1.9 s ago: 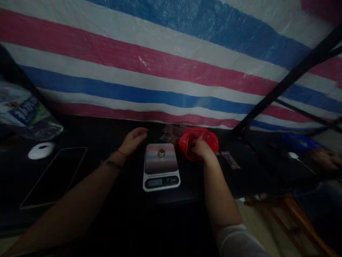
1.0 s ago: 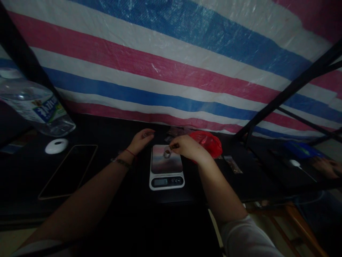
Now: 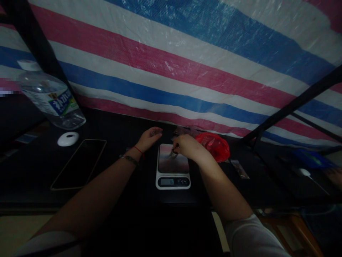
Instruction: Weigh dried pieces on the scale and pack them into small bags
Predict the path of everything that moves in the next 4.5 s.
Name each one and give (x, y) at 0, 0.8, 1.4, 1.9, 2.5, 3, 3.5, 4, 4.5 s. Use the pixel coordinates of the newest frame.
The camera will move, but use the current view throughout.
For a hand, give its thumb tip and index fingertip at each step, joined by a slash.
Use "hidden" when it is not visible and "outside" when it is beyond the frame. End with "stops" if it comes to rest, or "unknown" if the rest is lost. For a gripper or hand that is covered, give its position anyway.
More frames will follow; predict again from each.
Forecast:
pinch of brown dried pieces: hidden hidden hidden hidden hidden (203, 147) (186, 147) (176, 147) (175, 148)
right hand: (177, 149)/(174, 151) (204, 142)/(199, 145) (199, 153)/(195, 147) (200, 151)/(196, 148) (201, 151)/(197, 148) (206, 151)/(201, 147) (187, 151)/(181, 151) (177, 151)/(172, 151) (179, 146)/(172, 146)

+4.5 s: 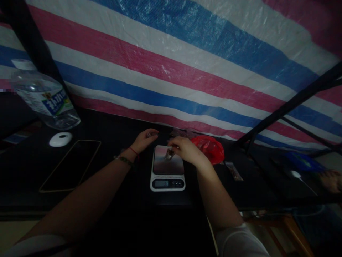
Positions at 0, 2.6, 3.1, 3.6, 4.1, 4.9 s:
right hand: (174, 148)/(168, 148) (171, 152)/(167, 152) (172, 152)/(169, 154) (204, 138)/(203, 146) (196, 152)/(194, 148) (206, 148)/(197, 147)

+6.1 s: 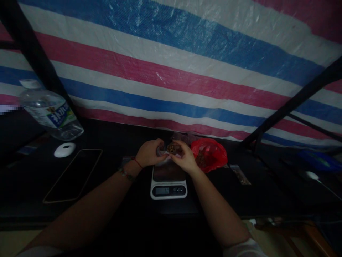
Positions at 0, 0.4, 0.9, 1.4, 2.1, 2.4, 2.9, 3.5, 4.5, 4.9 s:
small clear cup: (173, 148) (168, 152) (170, 150) (170, 152) (170, 158) (172, 157) (174, 163) hidden hidden hidden
small clear zip bag: (161, 150) (162, 152) (161, 150) (161, 152) (146, 149) (151, 156) (160, 168) (163, 165) (169, 161) (168, 158)
pinch of brown dried pieces: (172, 148) (166, 152) hidden hidden hidden hidden hidden hidden hidden hidden
left hand: (167, 155)/(163, 148) (168, 158)/(165, 149) (166, 156)/(164, 148) (167, 157)/(165, 150) (144, 136)/(155, 140) (150, 149)/(161, 151) (142, 134)/(143, 133) (129, 136)/(131, 134) (170, 155)/(171, 152) (167, 151)/(167, 150)
right hand: (170, 155)/(172, 142) (169, 156)/(167, 149) (170, 154)/(169, 142) (169, 156)/(167, 147) (168, 162)/(165, 149) (168, 159)/(166, 147) (167, 164)/(165, 163) (170, 160)/(164, 160) (176, 154)/(174, 153) (173, 153)/(173, 154)

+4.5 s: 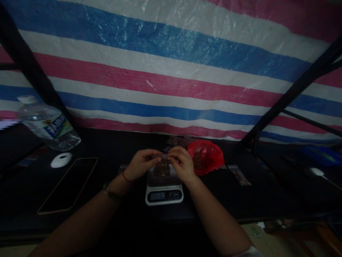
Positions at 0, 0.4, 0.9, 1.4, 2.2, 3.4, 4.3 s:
small clear cup: hidden hidden hidden hidden (173, 164) (163, 164) (163, 164)
small clear zip bag: (162, 166) (161, 162) (165, 160) (163, 158) (164, 160) (173, 147) hidden
small clear zip bag: (123, 170) (123, 170) (123, 170) (123, 170) (123, 170) (128, 173) (152, 188)
left hand: (162, 159)/(164, 156) (160, 155)/(160, 155) (159, 155)/(158, 156) (157, 153)/(156, 154) (163, 160)/(162, 162) (127, 169)/(124, 160) (149, 177)/(155, 164)
right hand: (168, 157)/(166, 157) (165, 157)/(166, 158) (171, 155)/(170, 157) (171, 154)/(170, 155) (165, 160)/(164, 163) (177, 150)/(174, 143) (159, 187)/(151, 188)

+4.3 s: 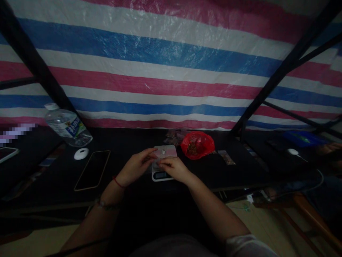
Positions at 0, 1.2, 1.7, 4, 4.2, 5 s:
red plastic bag of dried pieces: (198, 145) (198, 145) (198, 145) (203, 151) (203, 150) (205, 149)
small clear zip bag: (156, 164) (140, 138) (138, 140) hidden hidden (202, 154)
left hand: (153, 158)/(157, 150) (146, 138)/(142, 133) (145, 140)/(141, 137) (197, 145)/(196, 143) (197, 142)/(196, 141) (201, 159)/(201, 160)
right hand: (161, 166)/(156, 167) (188, 148)/(187, 148) (195, 142)/(192, 142) (197, 142)/(193, 141) (198, 143)/(195, 141) (202, 146)/(198, 145)

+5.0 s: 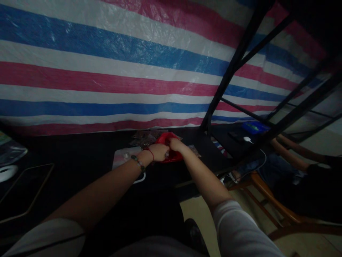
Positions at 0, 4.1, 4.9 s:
red plastic bag of dried pieces: (170, 147) (163, 148) (152, 147)
small clear zip bag: (167, 153) (155, 159) (107, 145)
left hand: (165, 158)/(165, 159) (154, 163)/(160, 157) (114, 147)/(109, 136)
right hand: (169, 144)/(166, 144) (160, 156)/(156, 152) (161, 149)/(157, 149)

